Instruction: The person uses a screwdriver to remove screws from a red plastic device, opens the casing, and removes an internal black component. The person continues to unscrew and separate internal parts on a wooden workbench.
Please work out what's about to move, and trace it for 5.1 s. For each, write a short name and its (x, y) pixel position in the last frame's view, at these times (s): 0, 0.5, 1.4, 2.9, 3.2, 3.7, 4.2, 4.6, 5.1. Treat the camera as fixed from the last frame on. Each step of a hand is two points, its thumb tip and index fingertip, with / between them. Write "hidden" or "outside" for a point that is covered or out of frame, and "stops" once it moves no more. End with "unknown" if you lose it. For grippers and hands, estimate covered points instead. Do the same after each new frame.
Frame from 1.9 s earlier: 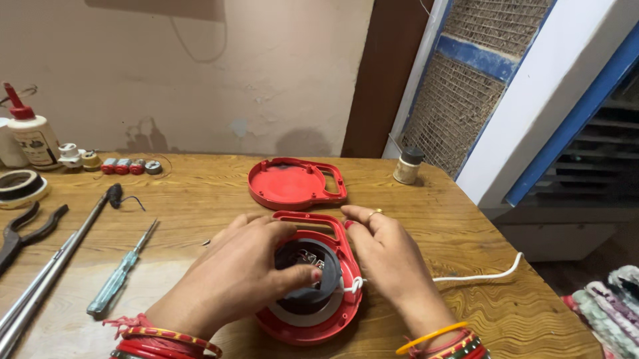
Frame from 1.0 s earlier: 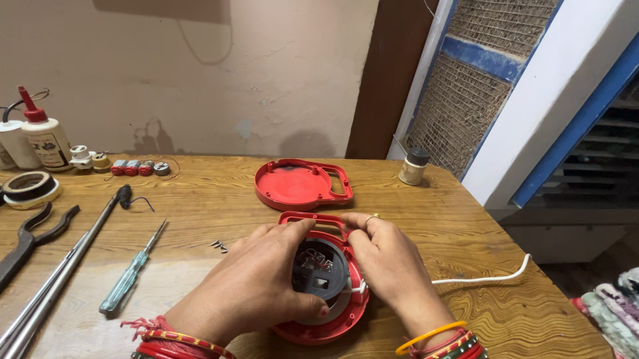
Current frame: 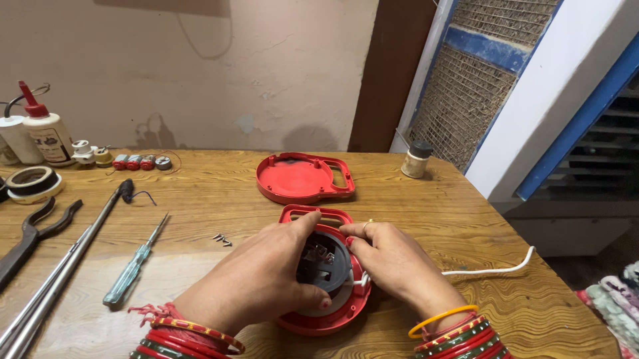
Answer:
teal-handled tester screwdriver: (140, 256) (137, 242) (132, 220) (220, 268) (220, 268) (218, 268) (223, 269) stops
left hand: (328, 306)/(318, 210) (235, 224)/(213, 192) (137, 229)/(124, 221) (214, 246)/(211, 262) (223, 247)/(214, 258) (221, 250)/(220, 263) (231, 259)/(219, 262) (237, 269)/(222, 263) (236, 267)/(220, 266)
right hand: (352, 242)/(349, 230) (341, 233)/(346, 211) (306, 256)/(315, 208) (303, 291)/(311, 221) (303, 291)/(311, 221) (302, 292)/(314, 225) (300, 293)/(314, 224) (306, 292)/(314, 223) (304, 289)/(312, 222)

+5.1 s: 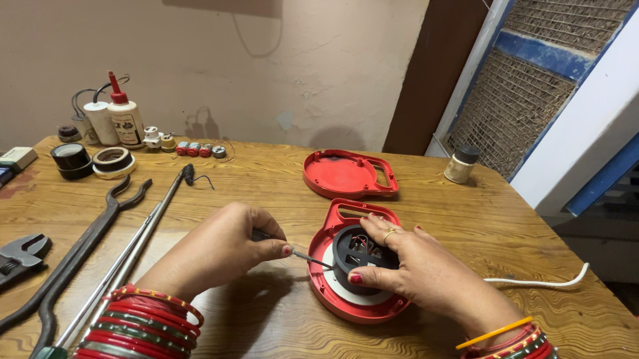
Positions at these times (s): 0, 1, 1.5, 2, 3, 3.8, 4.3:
teal-handled tester screwdriver: (287, 248) (291, 247) (289, 247) (291, 244) (284, 240) (302, 268) (300, 279)
left hand: (294, 249)/(277, 247) (296, 249)/(281, 244) (294, 245)/(281, 252) (298, 243)/(282, 241) (292, 234)/(271, 234) (299, 264)/(281, 259) (299, 283)/(282, 278)

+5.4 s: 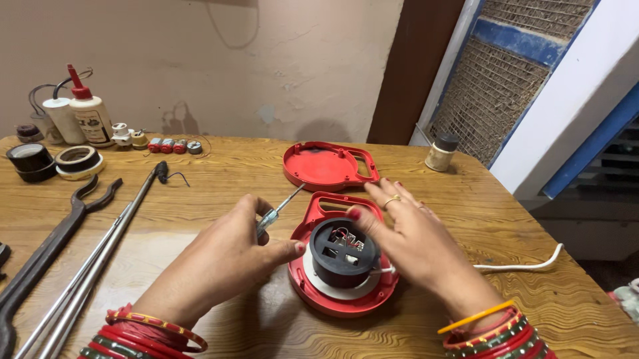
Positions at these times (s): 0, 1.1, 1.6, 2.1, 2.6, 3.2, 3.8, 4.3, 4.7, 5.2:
teal-handled tester screwdriver: (270, 216) (289, 230) (276, 206) (291, 213) (285, 201) (252, 215) (270, 248) stops
left hand: (294, 245)/(262, 219) (292, 240)/(283, 221) (279, 216)/(267, 210) (297, 220)/(282, 216) (292, 206)/(282, 200) (252, 213)/(242, 214) (270, 246)/(261, 248) (273, 250)/(263, 249) stops
right hand: (359, 216)/(373, 183) (390, 233)/(407, 256) (399, 224)/(403, 227) (397, 221)/(399, 224) (395, 221)/(412, 210) (332, 247)/(353, 204) (336, 254)/(344, 209) (336, 256)/(347, 209) (336, 254)/(351, 208) (337, 253)/(354, 209)

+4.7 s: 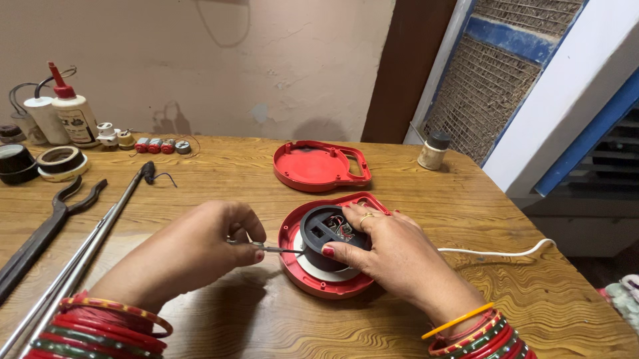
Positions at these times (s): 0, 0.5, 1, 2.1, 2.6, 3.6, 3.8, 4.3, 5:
teal-handled tester screwdriver: (257, 246) (257, 244) (258, 246) (255, 237) (267, 218) (255, 234) stops
left hand: (260, 256)/(253, 245) (263, 252)/(257, 247) (261, 257)/(256, 250) (253, 234)/(249, 235) (273, 205)/(265, 206) (258, 231)/(246, 236) (256, 229)/(244, 235) (256, 228)/(237, 231) (259, 225)/(236, 228)

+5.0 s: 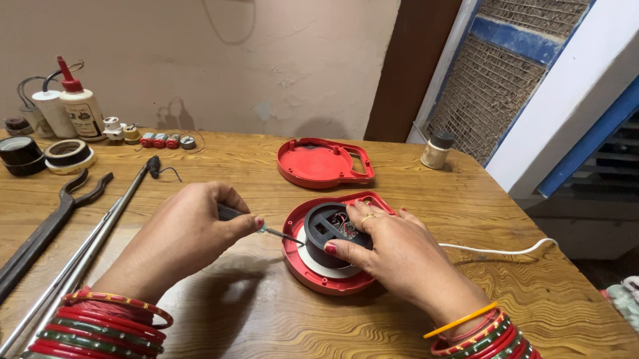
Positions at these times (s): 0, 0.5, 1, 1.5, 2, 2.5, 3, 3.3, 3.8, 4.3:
teal-handled tester screwdriver: (258, 225) (254, 227) (250, 226) (258, 223) (256, 224) (252, 226) (251, 220) (248, 212) (259, 235) (268, 241)
left hand: (262, 221)/(239, 223) (259, 219)/(242, 229) (255, 218)/(239, 228) (263, 219)/(243, 221) (261, 216)/(244, 228) (252, 214)/(237, 231) (257, 213)/(240, 221) (249, 206)/(229, 211) (262, 227)/(243, 231) (268, 243)/(244, 240)

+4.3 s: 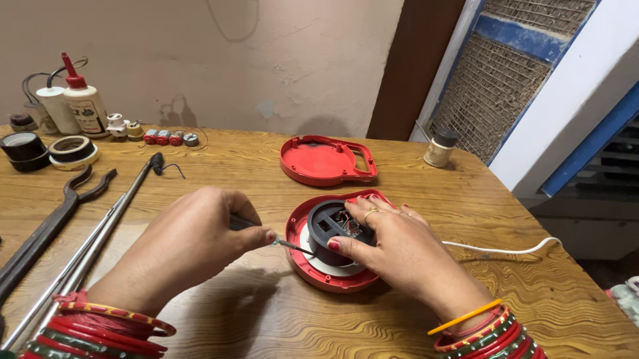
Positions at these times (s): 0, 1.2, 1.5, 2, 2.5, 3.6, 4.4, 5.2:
teal-handled tester screwdriver: (270, 237) (267, 254) (266, 251) (250, 224) (299, 180) (426, 214) (411, 232) (407, 232)
red extension reel body with black hub: (339, 239) (339, 240) (341, 241) (340, 240) (341, 238) (353, 235) (347, 237) (342, 238)
left hand: (270, 239)/(246, 236) (266, 262)/(243, 259) (265, 259)/(247, 258) (251, 231)/(239, 239) (300, 180)/(295, 180) (362, 224)/(339, 184) (353, 237)/(338, 197) (343, 238)/(331, 199)
right hand: (335, 246)/(349, 203) (340, 243)/(352, 204) (341, 243)/(354, 207) (339, 246)/(351, 205) (365, 189)/(355, 187) (423, 215)/(426, 215) (410, 235)/(404, 223) (404, 236)/(403, 228)

